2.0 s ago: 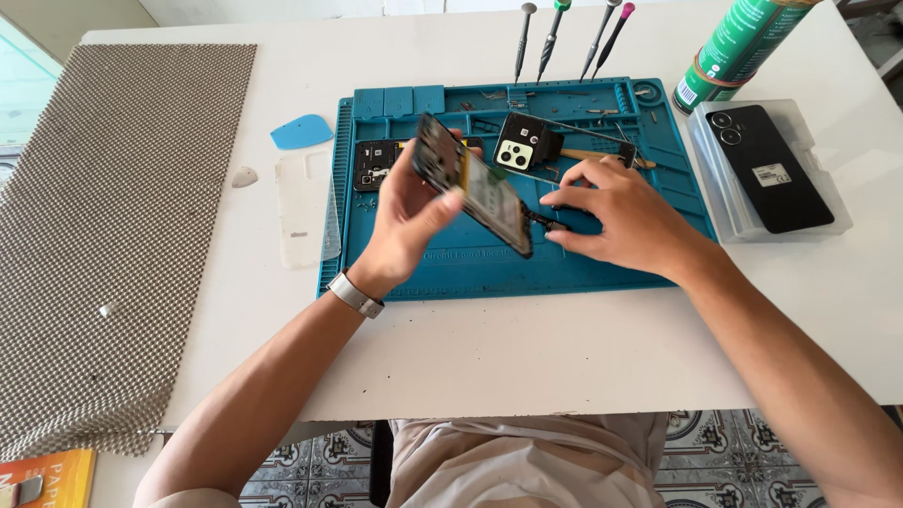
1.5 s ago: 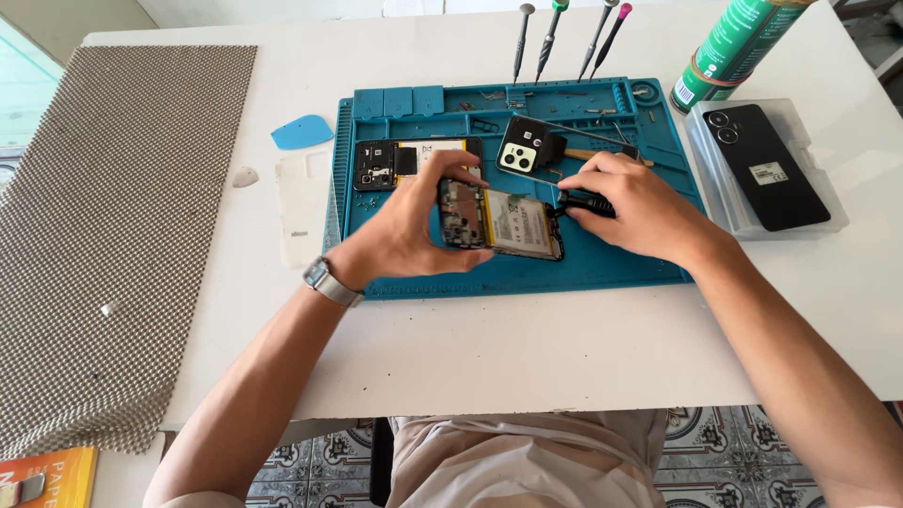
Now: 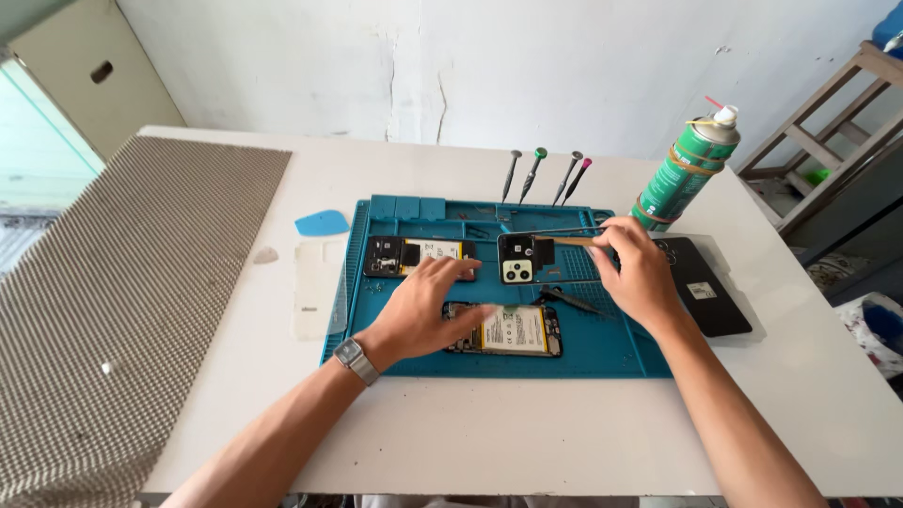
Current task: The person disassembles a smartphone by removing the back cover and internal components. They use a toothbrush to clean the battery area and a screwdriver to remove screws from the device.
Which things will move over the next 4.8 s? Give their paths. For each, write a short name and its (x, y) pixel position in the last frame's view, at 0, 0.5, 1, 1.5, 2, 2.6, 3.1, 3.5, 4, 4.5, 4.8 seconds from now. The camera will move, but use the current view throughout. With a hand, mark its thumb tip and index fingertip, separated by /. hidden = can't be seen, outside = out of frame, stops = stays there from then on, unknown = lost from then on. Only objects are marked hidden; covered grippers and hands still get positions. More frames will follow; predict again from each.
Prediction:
black phone frame with camera cover: (550, 258) (529, 256) (505, 210) (350, 236) (304, 283) (310, 294) stops
wooden toothbrush: (581, 241) (577, 253) (605, 241) (567, 265) (554, 279) (537, 308) (525, 304) (532, 298) (539, 320) (528, 324) (537, 326)
left hand: (490, 317)/(474, 264) (486, 254)/(484, 253) (454, 226)/(452, 229) (313, 255)/(299, 239) (297, 303)/(253, 319) (456, 375)/(452, 293) (466, 363)/(466, 282) (477, 362)/(478, 286) (491, 362)/(489, 327) (488, 369)/(472, 356) (448, 366)/(450, 304)
right hand: (592, 249)/(601, 246) (555, 275)/(565, 235) (601, 251)/(637, 207) (569, 280)/(594, 233) (565, 290)/(568, 267) (545, 312)/(552, 300) (537, 310)/(545, 302) (541, 304)/(550, 298) (537, 311)/(573, 317) (525, 309)/(566, 317) (533, 311)/(572, 314)

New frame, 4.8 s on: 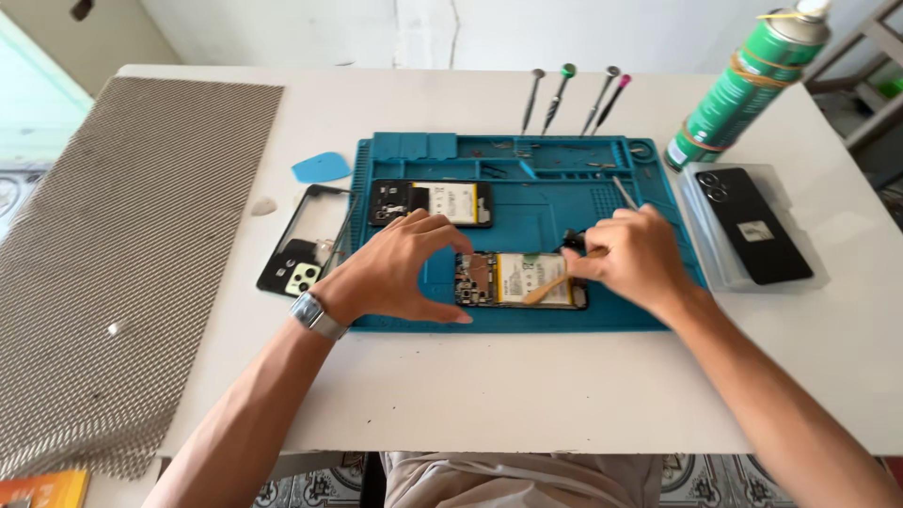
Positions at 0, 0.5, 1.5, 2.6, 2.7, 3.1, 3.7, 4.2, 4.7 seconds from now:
wooden toothbrush: (564, 278) (564, 263) (554, 261) (605, 244) (596, 256) (588, 245) (545, 276) (548, 248) (536, 274)
left hand: (463, 323)/(465, 253) (475, 320)/(481, 236) (478, 315)/(485, 240) (479, 309)/(484, 258) (482, 309)/(488, 259) (490, 308)/(486, 267) (485, 314)/(484, 219) (475, 309)/(485, 225) (475, 311)/(483, 227)
right hand: (560, 259)/(604, 263) (557, 249)/(604, 256) (553, 248)/(595, 263) (603, 228)/(643, 234) (590, 243)/(632, 246) (580, 231)/(617, 243) (543, 270)/(576, 269) (544, 247)/(587, 265) (537, 262)/(572, 269)

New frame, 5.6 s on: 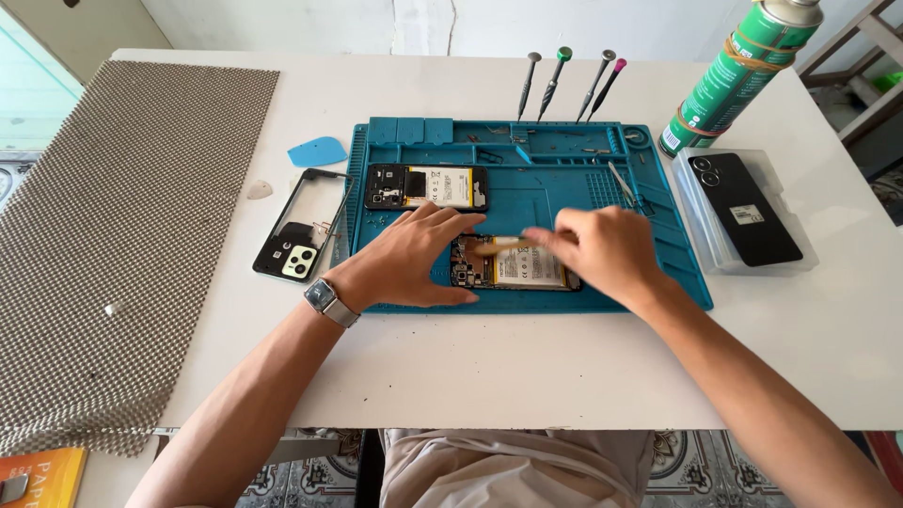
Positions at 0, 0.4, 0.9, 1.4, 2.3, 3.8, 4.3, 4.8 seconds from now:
wooden toothbrush: (528, 244) (527, 256) (514, 267) (503, 252) (565, 240) (621, 251) (617, 251) (553, 262)
left hand: (471, 304)/(479, 214) (470, 310)/(478, 217) (471, 310)/(479, 219) (470, 309)/(478, 219) (477, 304)/(481, 218) (477, 296)/(498, 244) (478, 293)/(487, 217) (477, 292)/(489, 220)
right hand: (528, 244)/(562, 254) (530, 249)/(560, 257) (510, 263)/(547, 267) (502, 252)/(535, 254) (567, 238)/(587, 253) (627, 250)/(666, 263) (622, 251)/(664, 259) (558, 260)/(596, 270)

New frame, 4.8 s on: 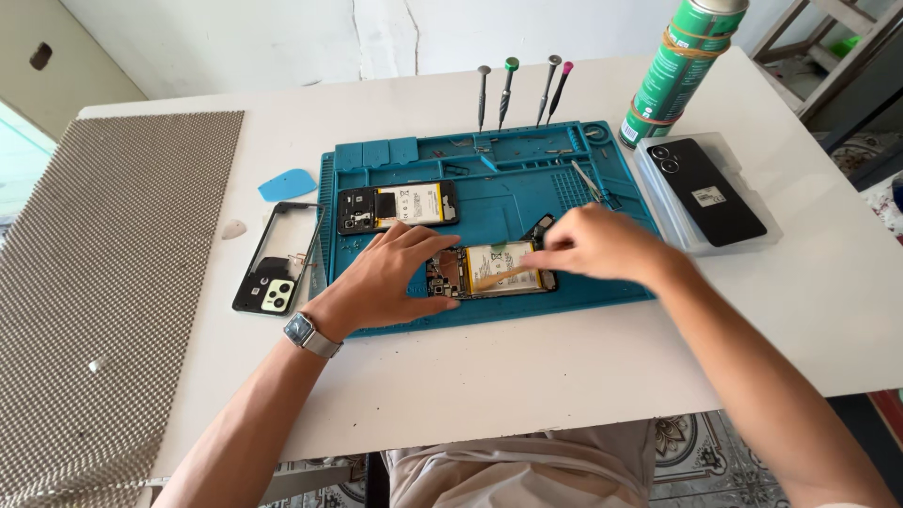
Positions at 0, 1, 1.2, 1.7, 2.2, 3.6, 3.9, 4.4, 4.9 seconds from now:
opened smartphone with white battery and copper shield: (491, 270) (485, 271) (487, 276) (483, 273) (477, 286) stops
wooden toothbrush: (525, 268) (545, 240) (592, 199) (545, 208) (552, 204) stops
dark gray screwdriver: (567, 239) (567, 239) (567, 239) (567, 239) (559, 239) (615, 260) (594, 252) (583, 229) (583, 229)
small black phone speaker module: (539, 226) (539, 226) (539, 226) (539, 226) (536, 238) (634, 287) (608, 271) (615, 277) (616, 284)
left hand: (451, 307)/(455, 235) (448, 307)/(451, 243) (451, 310)/(456, 246) (463, 314)/(448, 251) (450, 324)/(441, 262) stops
right hand: (529, 266)/(568, 272) (549, 238)/(597, 252) (593, 203)/(621, 221) (566, 213)/(556, 194) (552, 240)/(546, 234) (631, 272)/(643, 274) (612, 255)/(614, 260) (614, 267)/(625, 268) (612, 295)/(619, 285)

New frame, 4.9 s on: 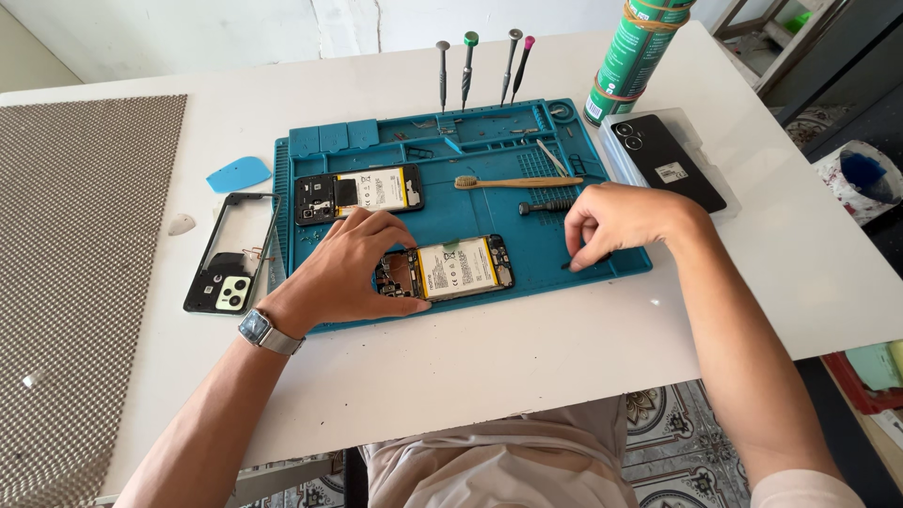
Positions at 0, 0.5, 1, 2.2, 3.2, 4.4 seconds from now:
small black phone speaker module: (584, 261) (584, 263) (582, 267) hidden (553, 242) hidden
thin silver metal pry tool: (552, 158) (552, 158) (552, 158) (552, 158) (544, 146) (499, 236)
left hand: (422, 312)/(409, 248) (422, 312)/(409, 247) (423, 313)/(410, 247) (424, 311)/(410, 248) (421, 309)/(413, 236) (420, 306)/(445, 246)
right hand: (580, 273)/(587, 262) (594, 272)/(593, 258) (577, 273)/(589, 266) (558, 230)/(572, 222) (543, 151)/(555, 151) (495, 248)/(495, 239)

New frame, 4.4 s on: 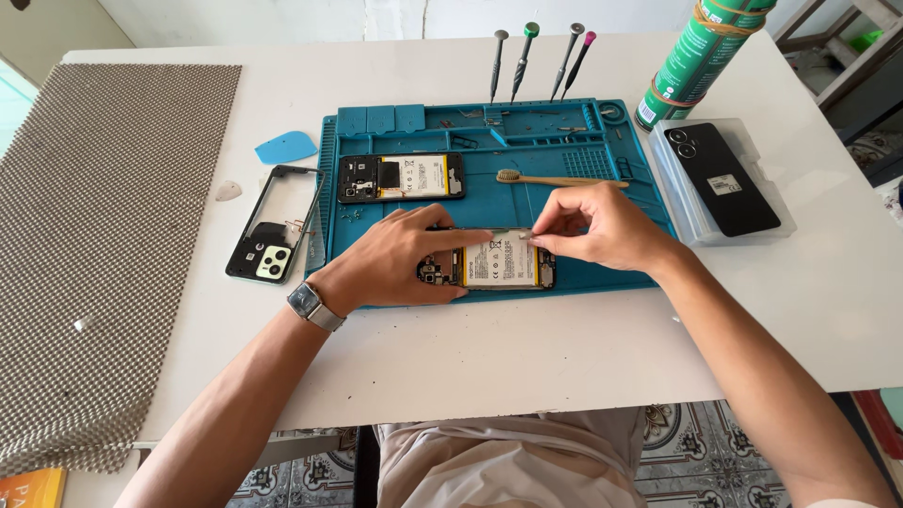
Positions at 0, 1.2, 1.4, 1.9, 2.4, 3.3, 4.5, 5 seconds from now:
thin silver metal pry tool: (543, 233) (531, 239) (538, 239) (531, 243) (527, 246) (540, 236) (549, 226) (548, 220)
right hand: (537, 244)/(538, 236) (521, 249)/(518, 239) (523, 251)/(520, 242) (523, 254)/(518, 245) (521, 255)/(512, 247) (529, 246)/(520, 237) (533, 236)/(533, 231) (528, 231)/(529, 228)

